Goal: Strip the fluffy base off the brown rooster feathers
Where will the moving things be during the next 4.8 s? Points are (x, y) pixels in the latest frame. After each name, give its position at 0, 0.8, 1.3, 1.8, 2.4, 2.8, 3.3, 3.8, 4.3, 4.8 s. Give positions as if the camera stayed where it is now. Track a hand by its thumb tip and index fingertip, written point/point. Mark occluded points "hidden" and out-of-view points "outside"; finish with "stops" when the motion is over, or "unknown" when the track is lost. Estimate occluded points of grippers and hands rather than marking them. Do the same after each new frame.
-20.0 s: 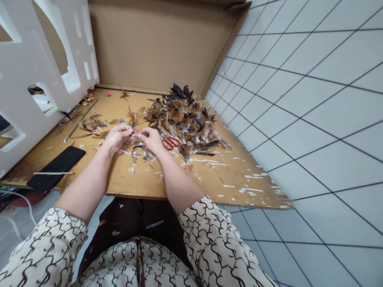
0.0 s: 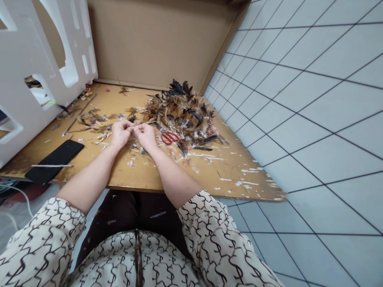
small bunch of brown rooster feathers: (133, 122) (135, 118) (132, 115) (124, 110) (133, 116) (135, 116) (134, 116) (138, 118) (135, 125) (139, 129)
left hand: (133, 128)/(134, 127) (135, 127)/(133, 126) (131, 124)/(129, 123) (123, 119)/(122, 119) (133, 123)/(130, 123) (136, 124)/(133, 124) (135, 124)/(131, 124) (137, 127)/(134, 125) (143, 129)/(137, 128) (142, 131)/(139, 130)
right hand: (133, 128)/(134, 130) (135, 124)/(134, 124) (133, 128)/(133, 130) (139, 126)/(140, 127) (133, 127)/(133, 129) (137, 127)/(138, 127) (134, 125)/(135, 128) (134, 126)/(135, 134) (136, 126)/(137, 131) (140, 123)/(142, 128)

